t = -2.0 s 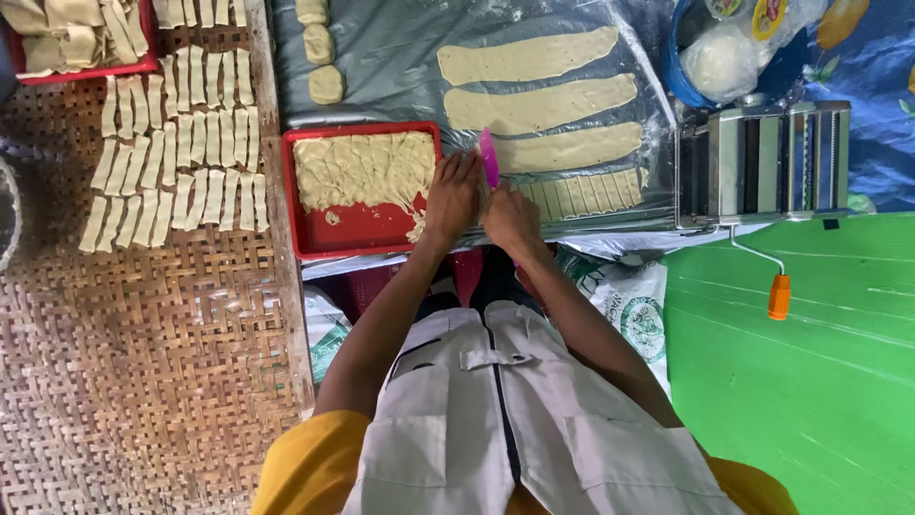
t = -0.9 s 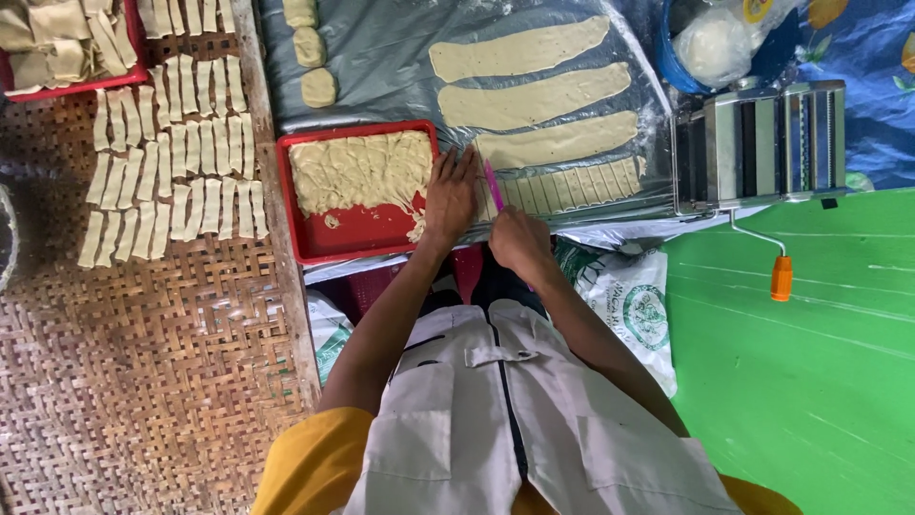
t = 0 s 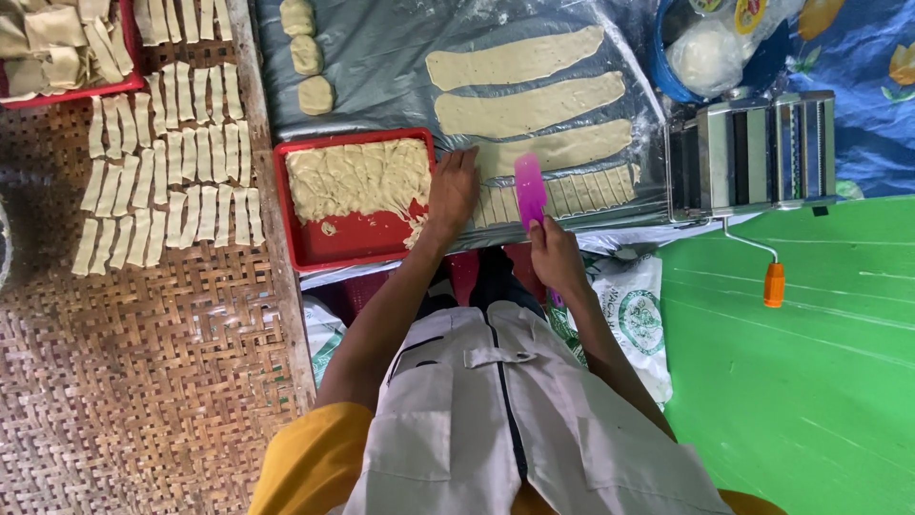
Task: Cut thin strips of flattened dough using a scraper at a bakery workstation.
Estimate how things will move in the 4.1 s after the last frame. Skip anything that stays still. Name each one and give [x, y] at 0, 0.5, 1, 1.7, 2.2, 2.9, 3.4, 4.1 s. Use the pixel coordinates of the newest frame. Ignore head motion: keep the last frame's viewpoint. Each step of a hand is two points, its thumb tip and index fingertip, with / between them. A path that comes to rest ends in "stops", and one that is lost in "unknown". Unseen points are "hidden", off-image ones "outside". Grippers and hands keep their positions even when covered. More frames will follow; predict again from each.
pink plastic scraper: [530, 196] [543, 210] [533, 209] [500, 205] [497, 210] [505, 200] [489, 170] [464, 176]
small dough scrap: [473, 153] [466, 156] [457, 169] [423, 204] [432, 208] [432, 211] hidden hidden
left hand: [474, 171]/[477, 150] [466, 170]/[467, 164] [453, 167]/[452, 160] [425, 219]/[424, 215] [429, 221]/[427, 218] [432, 224]/[430, 213] [445, 218]/[445, 201] [455, 191]/[452, 161]
right hand: [534, 221]/[531, 234] [547, 237]/[539, 250] [535, 236]/[527, 251] [507, 235]/[503, 245] [503, 242]/[501, 248] [507, 232]/[507, 243] [494, 198]/[498, 209] [460, 216]/[470, 216]

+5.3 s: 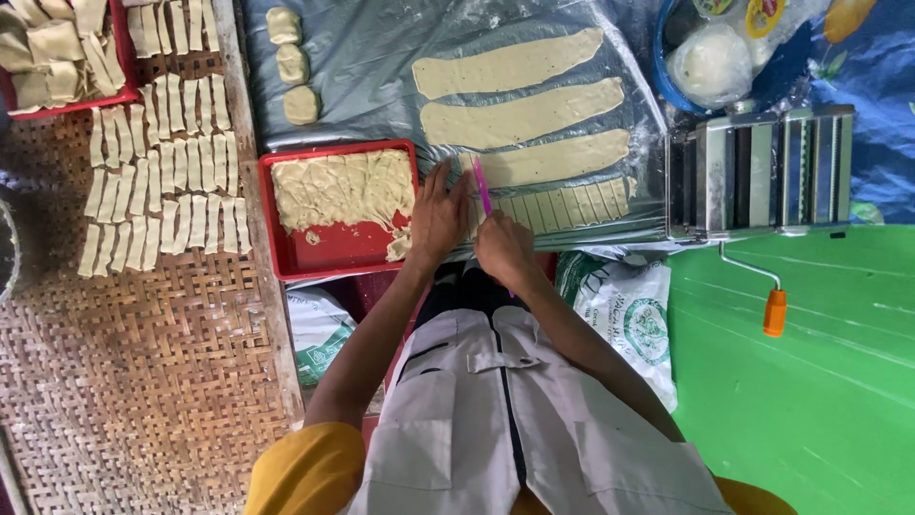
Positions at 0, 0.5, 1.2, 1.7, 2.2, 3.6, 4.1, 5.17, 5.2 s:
pink plastic scraper: [483, 190] [503, 197] [509, 172] [517, 172] [512, 165] [519, 159] [518, 159] [527, 179] [527, 179]
left hand: [466, 194]/[468, 173] [485, 198]/[487, 175] [499, 195]/[500, 168] [499, 195]/[500, 167] [499, 195]/[498, 165] [508, 197]/[512, 164] [508, 198]/[508, 163] stops
right hand: [480, 226]/[490, 230] [496, 232]/[507, 238] [507, 205]/[514, 216] [520, 200]/[525, 214] [516, 193]/[522, 205] [519, 193]/[526, 195] [513, 198]/[523, 199] [522, 213]/[530, 221] [522, 214]/[531, 223]

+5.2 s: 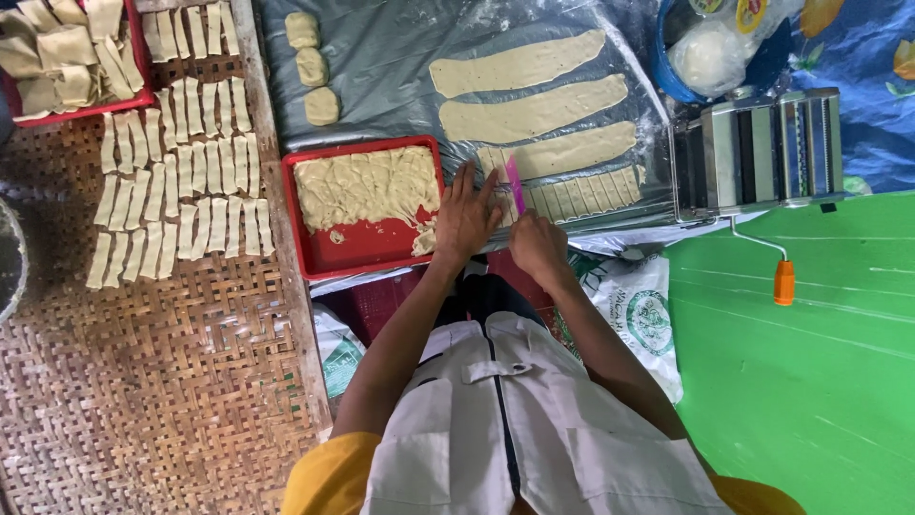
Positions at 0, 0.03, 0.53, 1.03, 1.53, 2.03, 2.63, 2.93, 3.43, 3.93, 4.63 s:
pink plastic scraper: [516, 190] [516, 190] [523, 200] [505, 184] [480, 180] [470, 182] [477, 197] [482, 211] [484, 209] [487, 184] [482, 182]
left hand: [498, 207]/[497, 170] [498, 207]/[497, 170] [498, 204]/[497, 170] [477, 214]/[475, 182] [469, 211]/[469, 177] [465, 200]/[463, 168] [459, 201]/[462, 172] [459, 199]/[462, 172] [454, 196]/[460, 174] [470, 200]/[473, 169] [473, 199]/[474, 171]
right hand: [513, 224]/[521, 231] [513, 225]/[522, 233] [522, 236]/[532, 243] [508, 213]/[515, 221] [484, 211]/[489, 216] [466, 221]/[477, 220] [474, 236]/[486, 231] [480, 252]/[492, 250] [482, 250]/[496, 246] [491, 215]/[496, 223] [481, 221]/[490, 217]

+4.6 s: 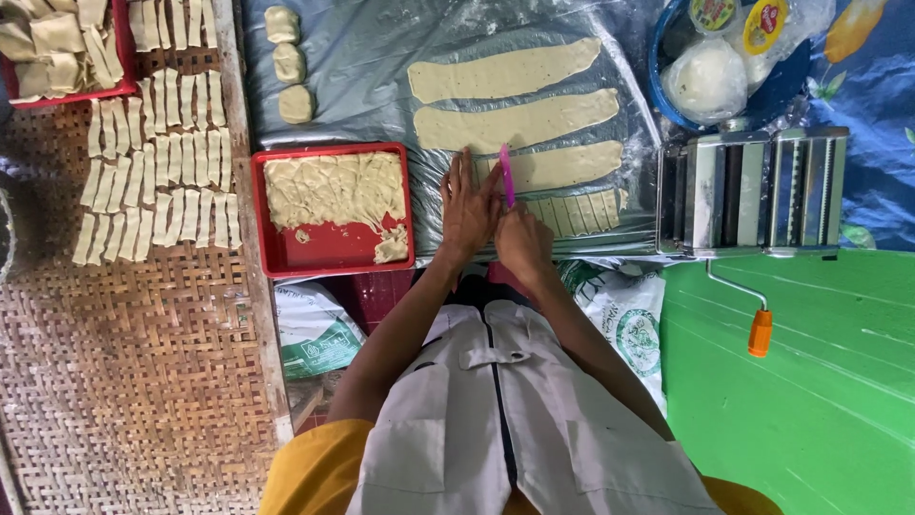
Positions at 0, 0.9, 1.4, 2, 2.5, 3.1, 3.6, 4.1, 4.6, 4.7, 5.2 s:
pink plastic scraper: [508, 179] [516, 207] [518, 208] [536, 191] [523, 182] [525, 181] [524, 181] [524, 191] [529, 208] stops
left hand: [497, 195]/[500, 167] [498, 197]/[503, 167] [493, 200]/[501, 176] [502, 205]/[510, 183] [511, 198]/[511, 168] [512, 199]/[515, 170] [512, 198]/[515, 168] [512, 197]/[516, 169] [511, 195]/[516, 168] [511, 197]/[518, 171] [508, 209]/[515, 190]
right hand: [504, 218]/[513, 215] [512, 246]/[521, 250] [517, 243]/[524, 250] [532, 226]/[542, 233] [523, 217]/[531, 222] [528, 213]/[532, 219] [525, 217]/[531, 219] [519, 227]/[529, 231] [524, 245]/[531, 252] [526, 246]/[533, 254] [533, 244]/[538, 257]

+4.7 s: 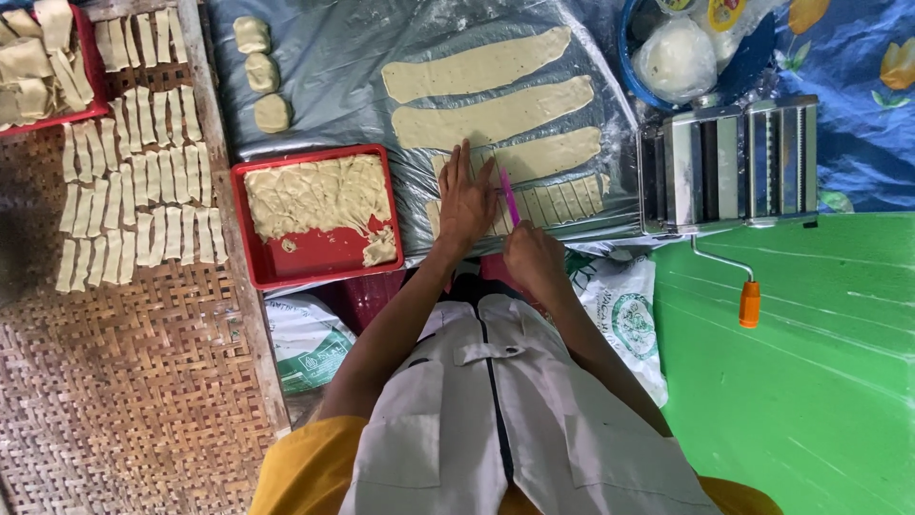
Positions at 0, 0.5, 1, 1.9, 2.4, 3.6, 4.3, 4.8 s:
pink plastic scraper: [510, 200] [514, 203] [515, 191] [511, 171] [508, 175] [518, 193] [525, 168] [520, 169]
left hand: [491, 188]/[495, 161] [488, 200]/[494, 180] [490, 201]/[494, 180] [497, 196]/[499, 165] [499, 197]/[499, 166] [500, 202]/[506, 179] [508, 196]/[510, 163] [510, 195]/[511, 161]
right hand: [509, 235]/[517, 242] [515, 233]/[522, 245] [516, 224]/[524, 233] [511, 209]/[520, 209] [502, 215]/[514, 216] [518, 226]/[525, 235] [528, 198]/[535, 207] [524, 202]/[529, 208]

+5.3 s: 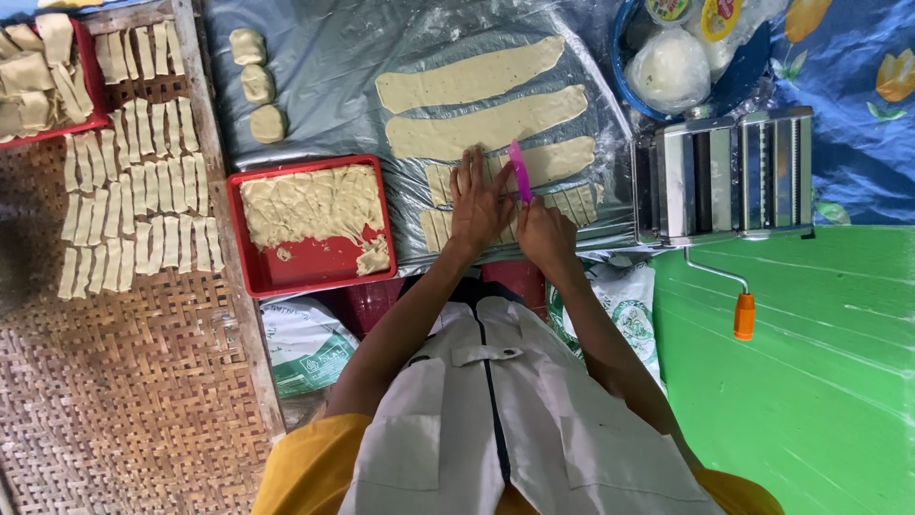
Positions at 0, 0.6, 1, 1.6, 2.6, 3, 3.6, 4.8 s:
pink plastic scraper: [520, 175] [518, 178] [525, 199] [530, 199] [553, 172] [551, 167] [547, 165] [556, 202]
left hand: [511, 199]/[511, 165] [513, 198]/[511, 167] [509, 199]/[510, 171] [508, 204]/[514, 175] [537, 193]/[541, 157] [544, 188]/[543, 150] [525, 195]/[518, 163] [538, 201]/[537, 173]
right hand: [525, 206]/[530, 213] [511, 218]/[521, 218] [521, 236]/[528, 239] [529, 232]/[539, 240] [558, 206]/[562, 208] [555, 208]/[560, 206] [547, 205]/[556, 197] [561, 231]/[569, 245]

